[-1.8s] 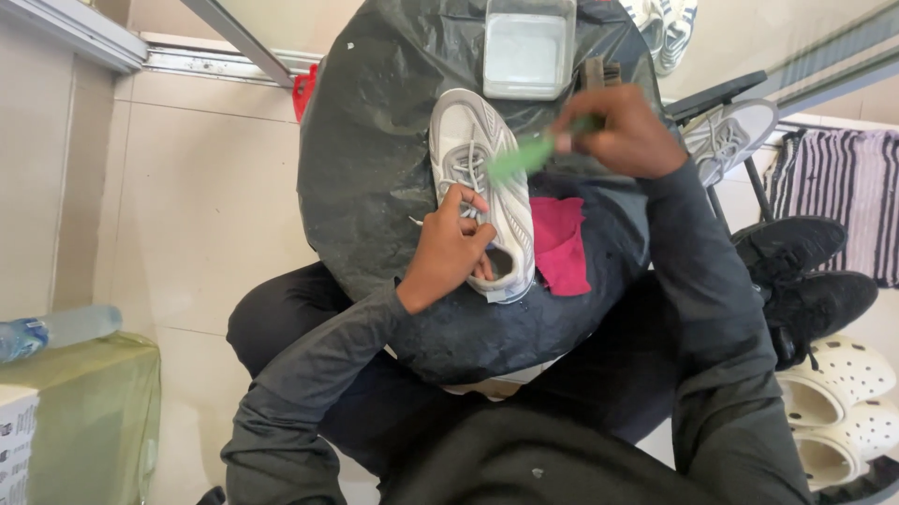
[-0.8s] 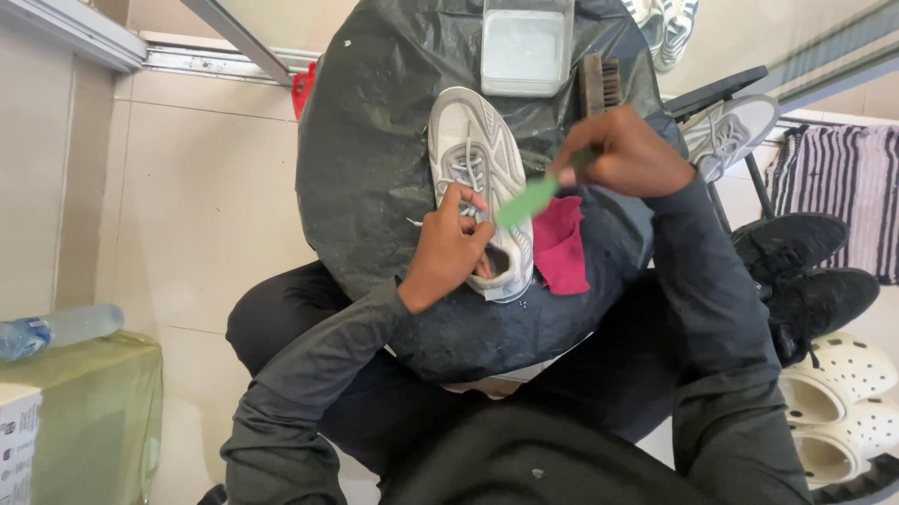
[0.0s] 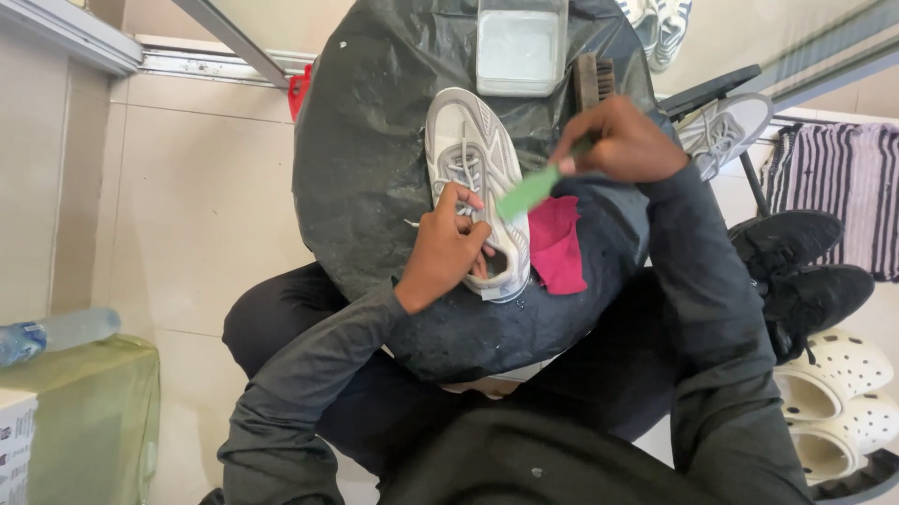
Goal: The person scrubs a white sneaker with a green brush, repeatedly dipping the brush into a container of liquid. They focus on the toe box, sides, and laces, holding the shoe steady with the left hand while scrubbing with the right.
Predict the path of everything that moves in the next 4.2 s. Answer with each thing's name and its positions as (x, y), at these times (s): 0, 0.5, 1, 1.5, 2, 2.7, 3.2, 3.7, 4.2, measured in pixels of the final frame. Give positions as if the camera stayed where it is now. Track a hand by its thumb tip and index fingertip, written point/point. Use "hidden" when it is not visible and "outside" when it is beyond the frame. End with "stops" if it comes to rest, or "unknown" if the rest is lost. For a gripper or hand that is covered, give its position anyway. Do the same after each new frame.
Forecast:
white and grey sneaker: (478, 184) (478, 186) (478, 185) (478, 186) (475, 207) stops
green scrub brush: (544, 182) (532, 137) (527, 110) (518, 128) (541, 235) (534, 309) (522, 267) (522, 278) (523, 286)
left hand: (485, 225)/(479, 213) (486, 224)/(480, 212) (487, 226)/(480, 216) (485, 226)/(480, 215) (479, 242)/(481, 211) (510, 238)/(492, 237) (501, 234)/(500, 235) (496, 239)/(500, 259) (501, 236)/(498, 268)
right hand: (565, 162)/(551, 163) (547, 133)/(548, 128) (545, 109)/(548, 99) (533, 135)/(537, 125) (554, 255)/(559, 246) (528, 336)/(541, 307) (510, 300)/(523, 269) (512, 317)/(521, 283) (516, 324)/(521, 293)

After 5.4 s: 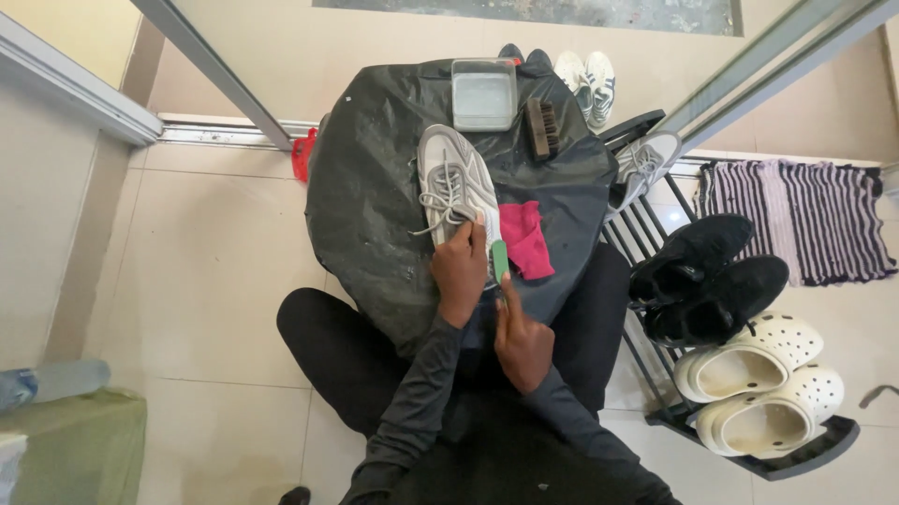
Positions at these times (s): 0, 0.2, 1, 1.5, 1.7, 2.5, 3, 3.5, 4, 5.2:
green scrub brush: (501, 272) (500, 238) (494, 87) (501, 102) (495, 182) (494, 251) (486, 228) (485, 241) (486, 242) (482, 228)
left hand: (473, 222)/(480, 246) (476, 224)/(475, 249) (478, 224)/(474, 250) (458, 226)/(451, 259) (447, 227)/(454, 251) (438, 228)/(448, 254) (442, 231)/(448, 254) (440, 232)/(447, 254) (440, 232)/(446, 260) (434, 232)/(438, 265)
right hand: (500, 308)/(502, 275) (498, 269)/(500, 241) (501, 97)/(506, 105) (508, 125)/(507, 100) (504, 214)/(499, 183) (498, 288)/(495, 257) (488, 263)/(484, 232) (485, 275)/(483, 242) (490, 273)/(485, 240) (485, 260)/(483, 230)

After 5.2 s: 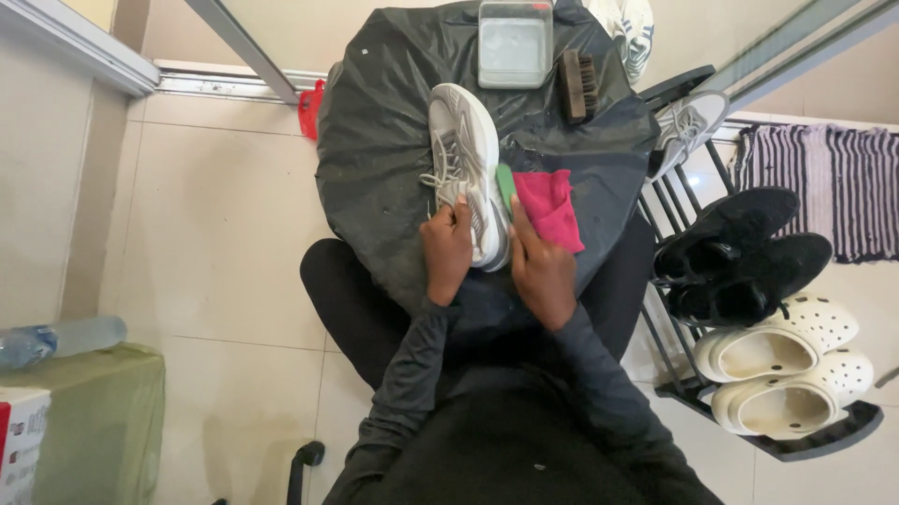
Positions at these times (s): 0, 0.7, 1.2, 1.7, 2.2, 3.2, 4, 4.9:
green scrub brush: (508, 196) (511, 223) (493, 144) (481, 134) (498, 171) (504, 210) (503, 204) (519, 212)
left hand: (456, 199)/(459, 236) (460, 201)/(461, 234) (451, 201)/(457, 227) (458, 200)/(466, 231) (468, 196)/(469, 230) (477, 185)/(487, 207) (482, 187)/(470, 217) (506, 203)/(477, 223)
right hand: (510, 232)/(510, 200) (520, 262)/(513, 230) (503, 183)/(492, 148) (505, 170)/(488, 140) (513, 207)/(501, 173) (512, 246)/(505, 212) (510, 241)/(510, 210) (523, 248)/(526, 221)

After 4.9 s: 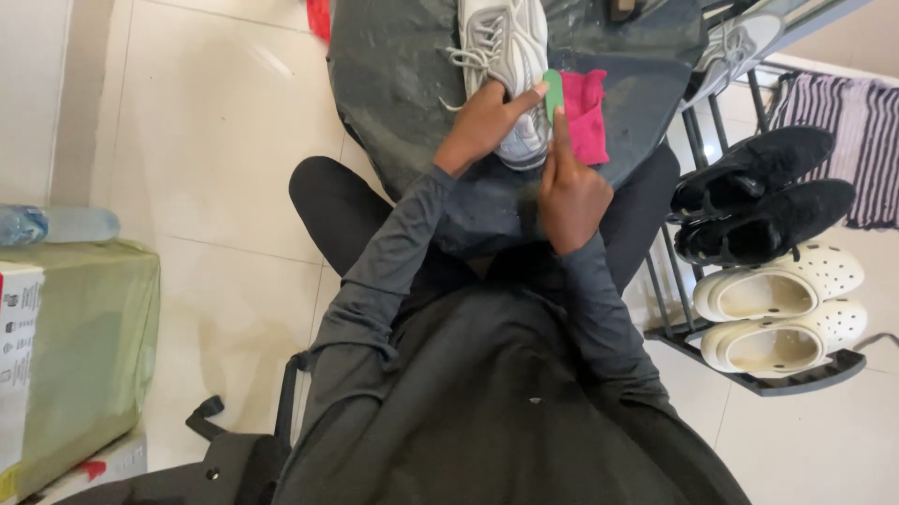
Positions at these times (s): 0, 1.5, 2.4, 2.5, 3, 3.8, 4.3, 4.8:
green scrub brush: (555, 105) (549, 148) (558, 124) (550, 125) (538, 147) (528, 148) (530, 146) (534, 117)
left hand: (545, 88)/(508, 112) (515, 115)/(515, 111) (530, 119)/(528, 101) (523, 111)/(524, 103) (525, 108)/(528, 117) (498, 110)/(507, 128) (489, 116)/(501, 117) (497, 110)/(504, 109)
right hand: (552, 149)/(562, 113) (540, 190)/(551, 151) (546, 167)/(560, 127) (535, 168)/(549, 130) (529, 187)/(540, 151) (523, 187)/(528, 152) (530, 186)/(533, 151) (532, 159)/(537, 123)

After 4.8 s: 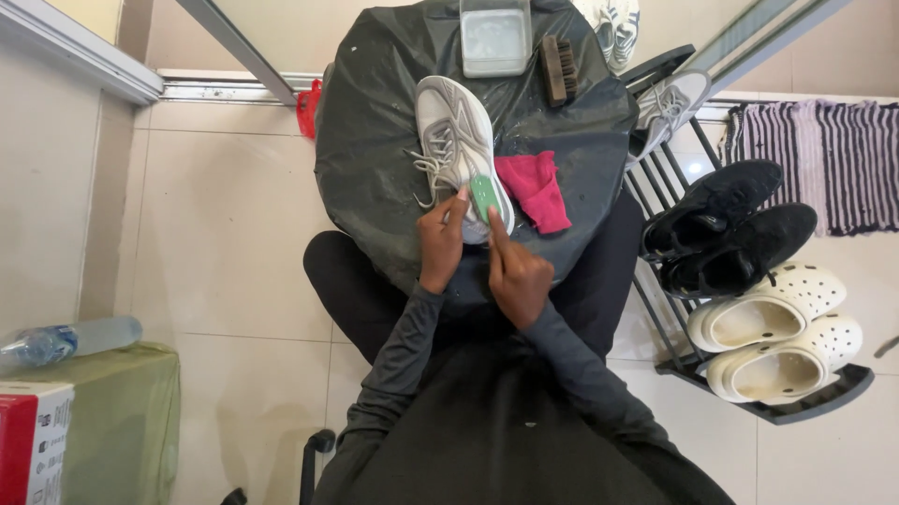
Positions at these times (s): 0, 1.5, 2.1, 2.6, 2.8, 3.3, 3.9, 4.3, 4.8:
green scrub brush: (487, 206) (505, 214) (510, 210) (508, 208) (509, 204) (506, 192) (504, 188) (502, 196) (494, 193)
left hand: (459, 198)/(468, 193) (468, 197)/(475, 204) (470, 195)/(479, 202) (469, 195)/(476, 208) (468, 193)/(477, 212) (473, 184)/(461, 216) (475, 185)/(465, 218) (474, 193)/(469, 223) (476, 197)/(467, 226)
right hand: (493, 239)/(489, 212) (511, 249)/(508, 219) (514, 245)/(511, 216) (512, 245)/(510, 216) (513, 238)/(511, 207) (514, 225)/(513, 196) (513, 218)/(511, 188) (512, 218)/(510, 193) (506, 214)/(503, 187)

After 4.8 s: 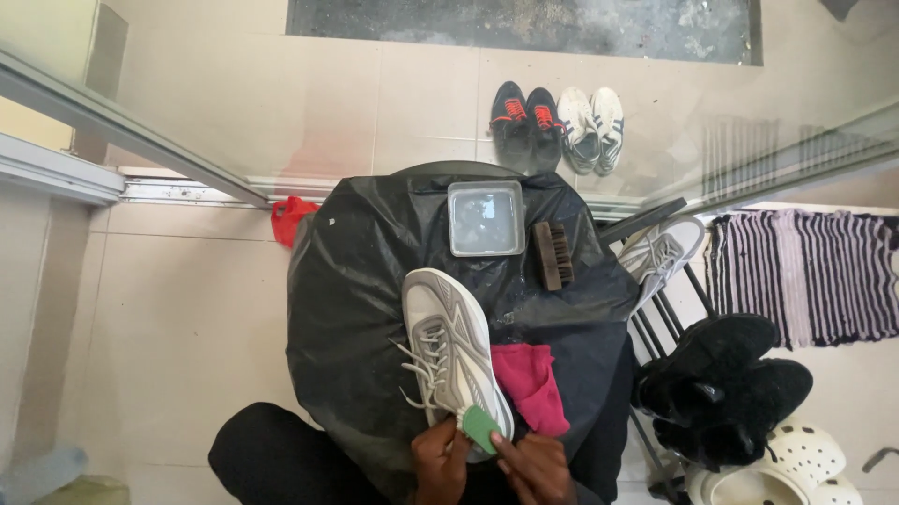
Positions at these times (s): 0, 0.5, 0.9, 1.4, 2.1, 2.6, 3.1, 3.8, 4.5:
white and grey sneaker: (452, 359) (452, 357) (450, 357) (452, 364) (454, 377) (454, 380) (450, 375) (449, 359) (448, 379)
green scrub brush: (486, 433) (487, 430) (497, 425) (508, 383) (552, 421) (516, 424) (501, 444) (489, 472) (514, 319)
left hand: (465, 426)/(456, 454) (466, 424)/(461, 450) (468, 424)/(466, 448) (466, 419)/(458, 451) (471, 422)/(475, 447) (467, 421)/(468, 432) (464, 409)/(471, 404) (453, 398)/(451, 367) (478, 428)/(466, 423)
right hand: (500, 457)/(496, 435) (500, 448)/(496, 429) (511, 443)/(506, 424) (519, 407)/(515, 384) (558, 456)/(558, 426) (527, 459)/(524, 438) (510, 475)/(503, 457) outside/(491, 486) (521, 340)/(512, 314)

